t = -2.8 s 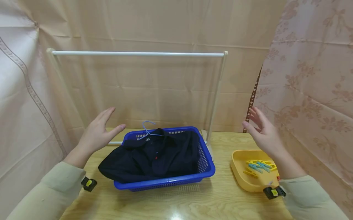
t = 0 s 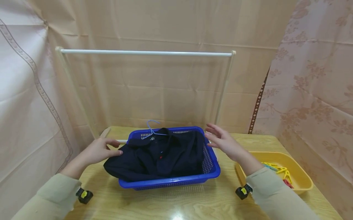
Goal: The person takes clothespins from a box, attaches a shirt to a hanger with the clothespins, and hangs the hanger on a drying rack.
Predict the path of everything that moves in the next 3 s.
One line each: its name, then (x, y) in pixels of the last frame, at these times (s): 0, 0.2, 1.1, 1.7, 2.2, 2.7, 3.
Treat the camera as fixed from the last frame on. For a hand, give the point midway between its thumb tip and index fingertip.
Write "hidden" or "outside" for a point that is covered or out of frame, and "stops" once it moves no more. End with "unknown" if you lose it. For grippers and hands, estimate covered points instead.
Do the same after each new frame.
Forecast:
dark navy shirt on a blue hanger: (160, 155) (160, 155) (160, 156) (160, 156) (160, 154) (161, 151) (163, 148)
left hand: (122, 148) (122, 151) (121, 156) (119, 158) (118, 151) (118, 140) (118, 135)

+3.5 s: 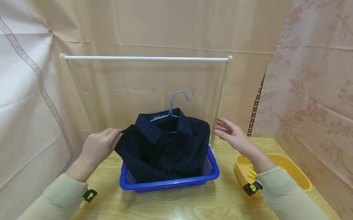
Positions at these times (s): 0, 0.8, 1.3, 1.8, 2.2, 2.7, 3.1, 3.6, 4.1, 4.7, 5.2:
dark navy shirt on a blue hanger: (166, 146) (170, 143) stops
left hand: (121, 134) (128, 130) (132, 129) (133, 131) stops
right hand: (217, 125) (232, 121) (243, 118) (254, 117) (258, 122) (258, 129) (257, 143) (261, 153) (262, 160) (264, 166) (265, 171)

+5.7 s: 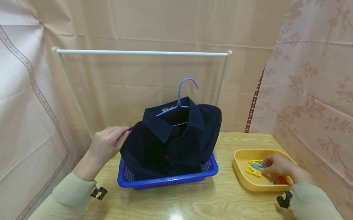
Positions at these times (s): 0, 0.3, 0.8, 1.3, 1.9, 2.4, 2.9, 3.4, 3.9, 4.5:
light blue clothespin: (258, 167) (258, 167) (258, 168) (260, 164) (262, 154) (263, 146) (262, 141) (259, 136) (254, 133) (246, 132)
right hand: (263, 169) (263, 170) (262, 171) (265, 167) (266, 157) (267, 149) (266, 142) (264, 137) (260, 135) (252, 133)

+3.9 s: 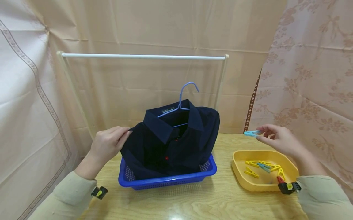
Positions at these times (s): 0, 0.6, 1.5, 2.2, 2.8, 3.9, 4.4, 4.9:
light blue clothespin: (252, 133) (244, 133) (229, 128) (221, 123) (213, 121) (197, 118) (189, 119) (182, 121)
right hand: (257, 135) (249, 133) (234, 129) (227, 125) (220, 122) (203, 119) (196, 119) (189, 121)

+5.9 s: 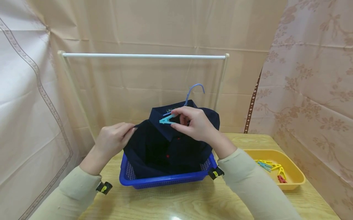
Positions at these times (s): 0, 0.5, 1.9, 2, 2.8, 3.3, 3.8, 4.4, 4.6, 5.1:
light blue clothespin: (167, 120) (161, 119) (155, 124) (155, 124) (155, 122) (156, 122) (155, 125) (154, 124) (153, 123) (151, 122)
left hand: (137, 129) (137, 129) (143, 129) (142, 130) (142, 129) (143, 129) (145, 128) (144, 128) (143, 128) (141, 126)
right hand: (172, 120) (167, 119) (161, 125) (161, 126) (159, 121) (161, 122) (159, 125) (161, 123) (163, 122) (171, 120)

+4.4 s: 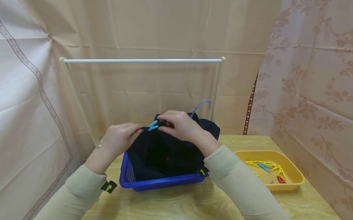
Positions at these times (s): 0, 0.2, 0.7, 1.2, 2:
light blue clothespin: (153, 126) (152, 125) (149, 124) (147, 124) (145, 124)
left hand: (143, 130) (142, 130) (140, 129) (137, 129) (134, 129)
right hand: (159, 125) (161, 124) (169, 122) (177, 120) (196, 119)

